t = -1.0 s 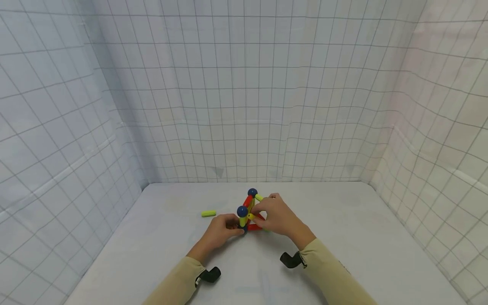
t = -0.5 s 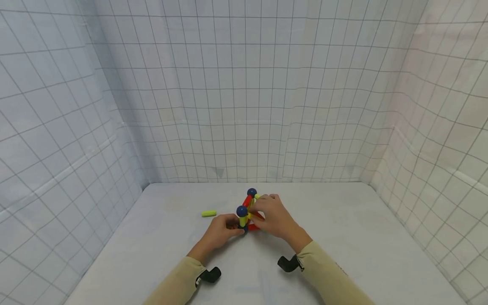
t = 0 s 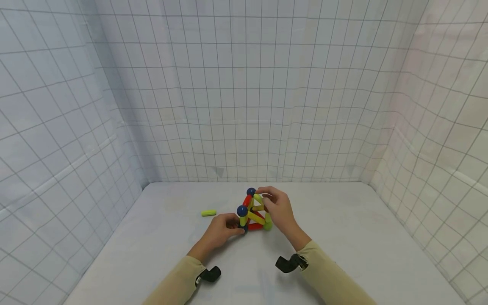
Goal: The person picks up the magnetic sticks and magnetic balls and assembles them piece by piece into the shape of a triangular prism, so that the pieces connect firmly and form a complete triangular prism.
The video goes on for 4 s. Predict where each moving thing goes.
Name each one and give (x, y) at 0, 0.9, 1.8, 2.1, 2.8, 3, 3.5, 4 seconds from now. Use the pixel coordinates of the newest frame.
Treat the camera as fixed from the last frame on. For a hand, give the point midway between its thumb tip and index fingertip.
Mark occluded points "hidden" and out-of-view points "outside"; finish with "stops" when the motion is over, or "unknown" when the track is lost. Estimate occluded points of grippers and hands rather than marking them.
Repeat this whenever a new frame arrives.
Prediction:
short lime-green magnetic stick: (208, 213) (208, 213) (210, 217) (212, 215) (250, 198) (257, 203) (255, 208) hidden
left hand: (236, 227) (210, 202) (203, 215) (205, 213) (242, 198) (247, 203) (248, 209) unknown
right hand: (252, 195) (268, 210) (262, 224) (259, 223) stops

